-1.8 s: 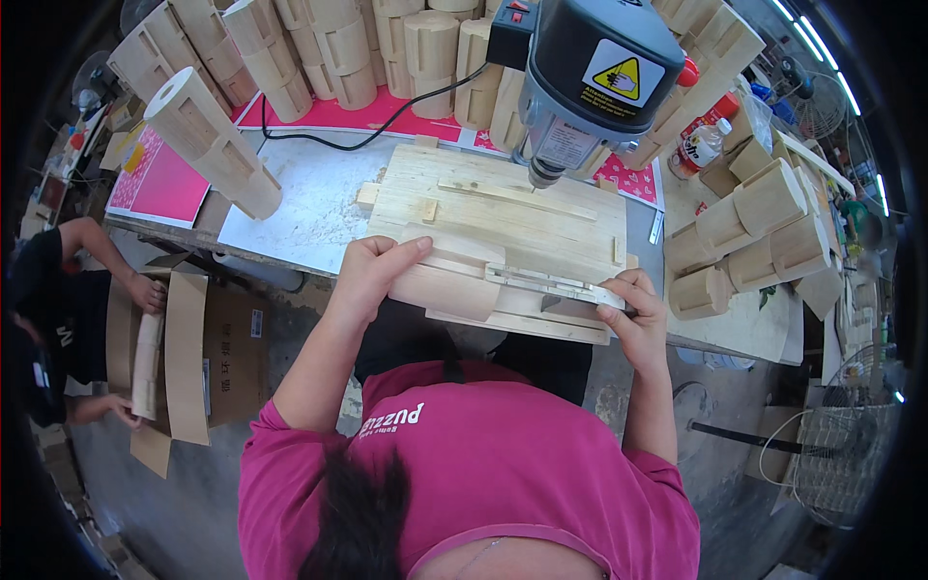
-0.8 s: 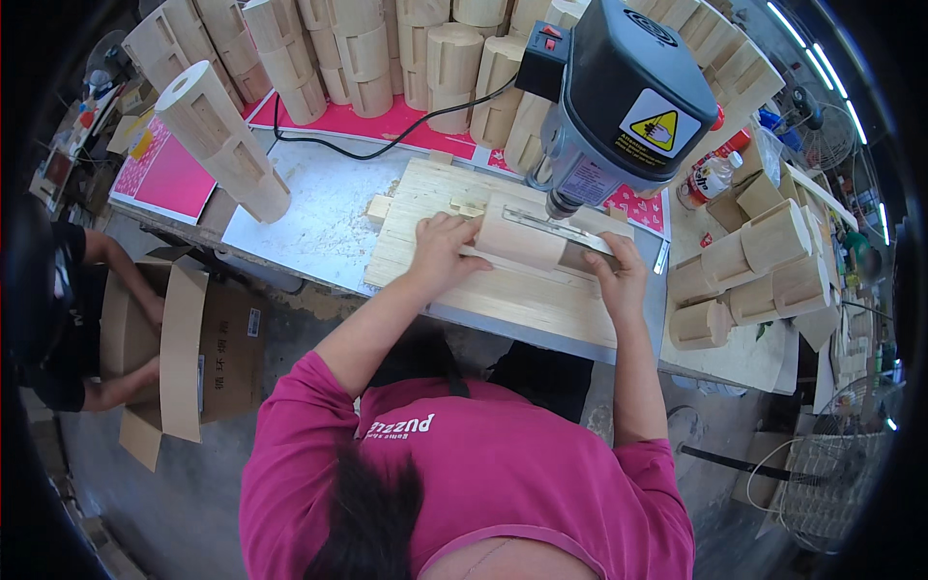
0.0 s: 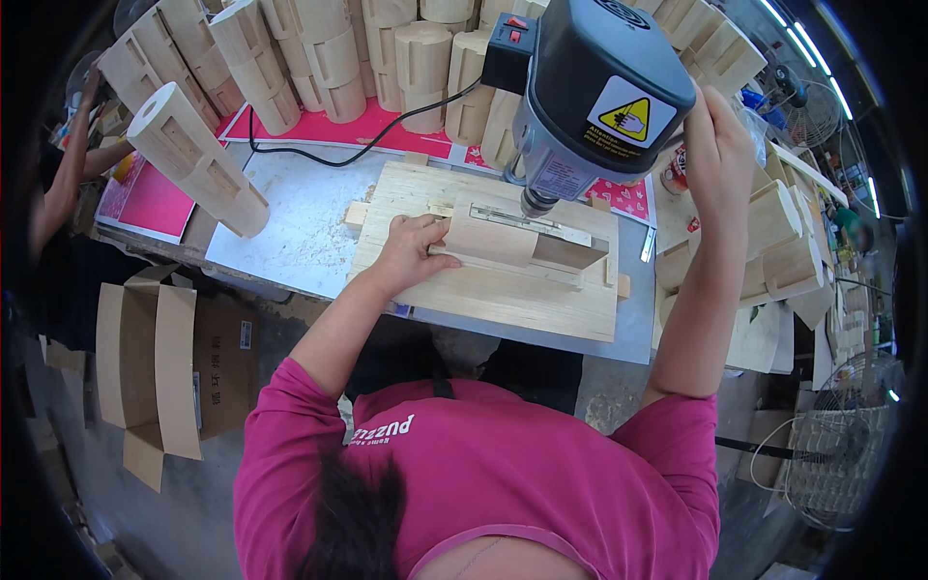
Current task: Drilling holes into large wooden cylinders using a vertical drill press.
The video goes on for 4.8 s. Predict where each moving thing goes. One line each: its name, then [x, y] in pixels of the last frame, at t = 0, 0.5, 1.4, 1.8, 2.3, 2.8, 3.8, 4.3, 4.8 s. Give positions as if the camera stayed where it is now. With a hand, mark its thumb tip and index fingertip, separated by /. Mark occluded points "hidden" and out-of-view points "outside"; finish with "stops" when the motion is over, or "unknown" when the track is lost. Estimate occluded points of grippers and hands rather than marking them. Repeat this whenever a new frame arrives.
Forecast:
grooved wooden cylinder: [492, 231] [489, 235] [518, 239] [520, 244] [518, 241] [513, 247] [419, 296] [499, 278] [516, 235]
wooden drilling jig with metal guide: [561, 251] [554, 251] [582, 257] [568, 254] [584, 258] [572, 271] [546, 333] [562, 298] [572, 253]
drill press feed lever with red knob: [696, 116] [608, 243] [702, 170] [607, 250] [703, 103] [693, 100] stops
left hand: [455, 267]/[457, 227] [453, 266]/[456, 230] [482, 270]/[480, 242] [481, 272]/[483, 233] [480, 271]/[479, 239] [482, 276]/[477, 247] [386, 257]/[391, 282] [473, 298]/[468, 271] [477, 268]/[476, 226]
right hand: [690, 88]/[679, 98] [590, 245]/[589, 233] [684, 143]/[676, 157] [592, 247]/[586, 238] [680, 79]/[677, 91] [585, 274]/[591, 256] [592, 338]/[599, 315] [572, 298]/[581, 278] [581, 252]/[593, 233]

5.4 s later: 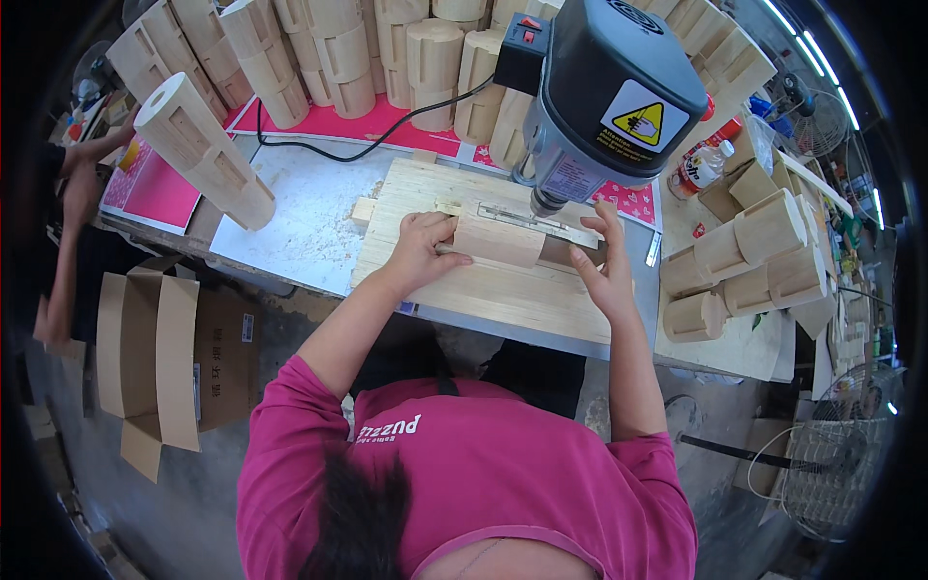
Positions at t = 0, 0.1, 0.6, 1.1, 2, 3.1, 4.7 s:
grooved wooden cylinder: [500, 235] [500, 234] [497, 233] [499, 235] [529, 240] [527, 240] [209, 132]
wooden drilling jig with metal guide: [560, 251] [560, 250] [567, 255] [566, 255] [594, 262] [595, 263] [509, 364]
drill press feed lever with red knob: [708, 107] [708, 107] [704, 110] [640, 246] [707, 134] [704, 104] [703, 108]
left hand: [465, 265]/[467, 227] [466, 264]/[466, 229] [463, 262]/[461, 235] [463, 264]/[459, 234] [495, 269]/[493, 235] [496, 267]/[490, 242] [159, 127]/[157, 108]
right hand: [572, 249]/[599, 206] [573, 246]/[600, 206] [693, 70]/[678, 84] [634, 241]/[627, 230] [702, 92]/[698, 111] [685, 78]/[682, 78] [580, 349]/[584, 333]

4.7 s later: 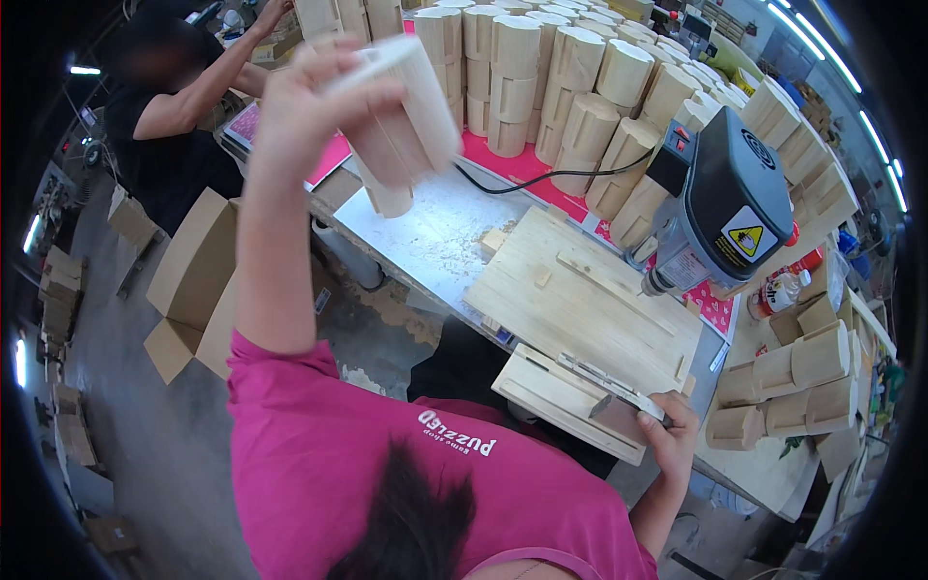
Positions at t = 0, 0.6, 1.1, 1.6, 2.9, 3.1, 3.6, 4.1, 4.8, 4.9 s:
grooved wooden cylinder: [397, 113] [345, 31] [353, 23] stops
grooved wooden cylinder: [734, 426] [734, 426] [734, 426] [734, 426] [730, 429] [669, 381] [552, 295] [546, 307] [598, 343] [596, 345]
wooden drilling jig with metal guide: [587, 403] [588, 408] [604, 406] [642, 383] [647, 356] [647, 356] [647, 356] [629, 370] [642, 376] [642, 379]
left hand: [378, 87]/[375, 70] [365, 5]/[341, 8] outside/[353, 2] outside [627, 443]/[658, 395] [634, 409]/[646, 335] [537, 269]/[521, 239] [543, 279]/[530, 255] [573, 328]/[568, 292] [562, 361]/[570, 304]
right hand: [638, 417]/[645, 404] [633, 423]/[642, 409] [637, 428]/[648, 413] [650, 405]/[662, 391] [738, 455]/[746, 431] [667, 401]/[686, 379] [653, 382]/[686, 356] [667, 385]/[675, 372] [659, 385]/[679, 367] [661, 389]/[687, 372]

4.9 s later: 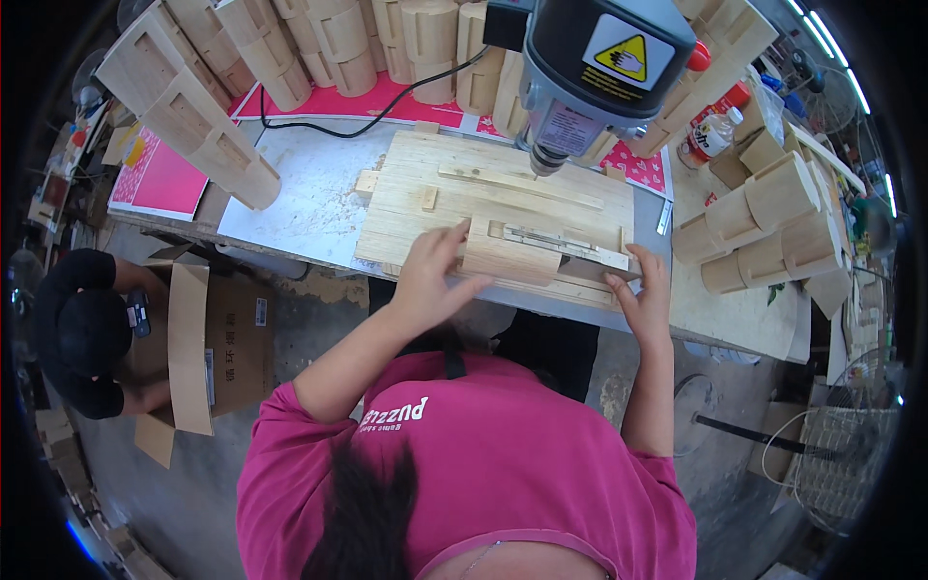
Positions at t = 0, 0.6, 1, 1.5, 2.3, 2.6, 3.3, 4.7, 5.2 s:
grooved wooden cylinder: [513, 251] [526, 205] [510, 200] [509, 200] [503, 205] [502, 204] [534, 207] [496, 236] [448, 241]
wooden drilling jig with metal guide: [580, 271] [585, 220] [572, 216] [578, 219] [570, 221] [570, 219] [598, 225] [582, 274] [571, 282]
drill press feed lever with red knob: [697, 57] [697, 57] [697, 57] [697, 57] [628, 215] [656, 198] [671, 180] [696, 55] [696, 55]
left hand: [485, 281]/[467, 218] [492, 237]/[479, 190] [472, 235]/[469, 195] [472, 231]/[471, 193] [468, 235]/[468, 198] [470, 232]/[469, 199] [496, 241]/[493, 201] [459, 262]/[445, 236] [424, 201]/[428, 215]
right hand: [610, 274]/[632, 248] [601, 225]/[629, 215] [586, 222]/[612, 207] [750, 61]/[744, 50] [614, 216]/[608, 203] [651, 184]/[646, 177] [666, 169]/[660, 172] [613, 271]/[616, 258] [629, 285]/[633, 267]

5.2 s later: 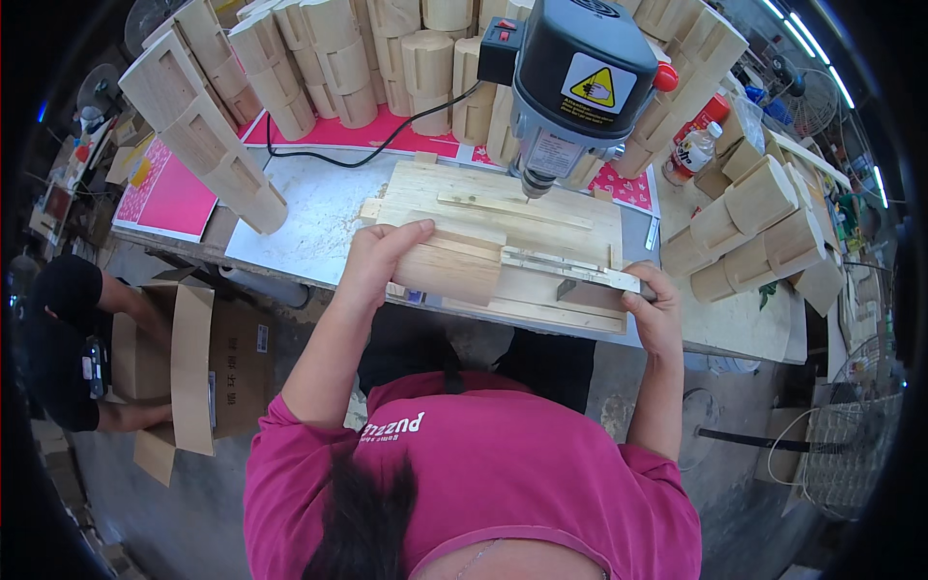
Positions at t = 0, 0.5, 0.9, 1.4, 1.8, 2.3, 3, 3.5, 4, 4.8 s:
grooved wooden cylinder: [448, 262] [512, 252] [513, 229] [496, 227] [499, 227] [495, 227] [526, 233] [525, 234] [512, 233] [441, 261]
wooden drilling jig with metal guide: [563, 294] [572, 276] [571, 243] [558, 239] [564, 243] [559, 242] [590, 246] [575, 243] [575, 246] [550, 306]
drill press feed lever with red knob: [664, 77] [664, 77] [664, 77] [664, 77] [673, 82] [613, 231] [674, 80] [609, 232] [670, 123] [663, 78]
left hand: [425, 225]/[429, 239] [494, 265]/[486, 255] [483, 262]/[474, 214] [465, 258]/[463, 221] [468, 257]/[467, 224] [464, 258]/[463, 225] [494, 262]/[491, 225] [494, 260]/[489, 226] [483, 261]/[480, 231] [408, 280]/[389, 266]
right hand: [618, 296]/[621, 280] [584, 278]/[594, 262] [584, 249]/[601, 230] [582, 234]/[594, 201] [666, 56]/[655, 75] [596, 227]/[594, 220] [662, 52]/[658, 72] [592, 231]/[591, 223] [642, 94]/[645, 108] [590, 293]/[590, 280]

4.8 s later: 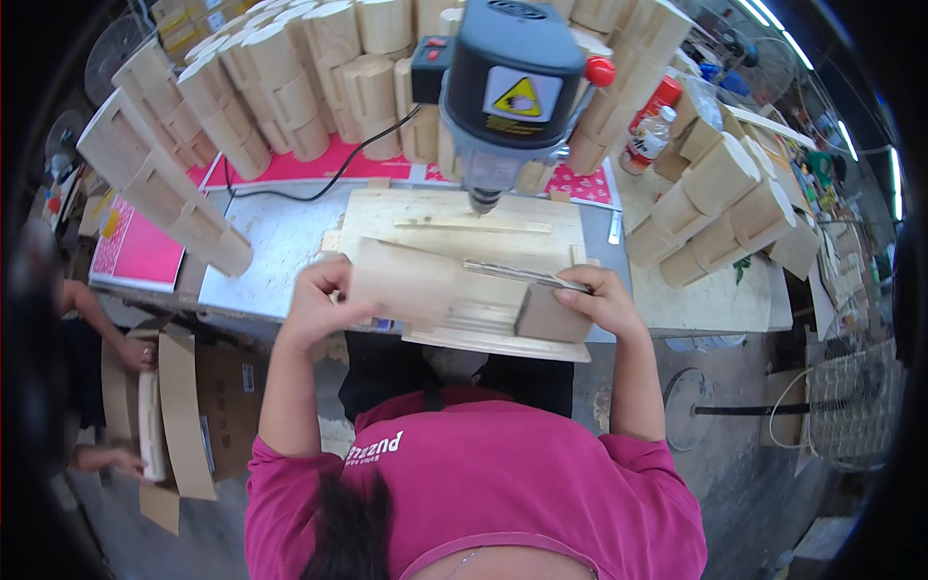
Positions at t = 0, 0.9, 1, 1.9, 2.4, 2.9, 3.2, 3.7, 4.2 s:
grooved wooden cylinder: [405, 283] [467, 274] [472, 270] [457, 242] [455, 243] [461, 240] [464, 243] [487, 243] [490, 242]
wooden drilling jig with metal guide: [519, 313] [528, 287] [531, 281] [524, 247] [522, 246] [522, 245] [531, 247] [550, 247] [539, 246]
drill press feed lever with red knob: [599, 71] [599, 71] [599, 71] [599, 71] [619, 139] [564, 237] [625, 126] [603, 192] [566, 237]
left hand: [374, 305]/[355, 294] [441, 276]/[438, 273] [451, 299]/[439, 266] [431, 272]/[423, 243] [430, 274]/[421, 246] [433, 270]/[426, 243] [437, 275]/[428, 242] [459, 273]/[449, 248] [461, 270]/[454, 246]
right hand: [558, 296]/[557, 283] [537, 288]/[539, 264] [540, 279]/[543, 256] [604, 119]/[613, 96] [601, 117]/[602, 119] [548, 233]/[548, 224] [598, 97]/[604, 113] [589, 172]/[591, 183] [551, 234]/[551, 224]

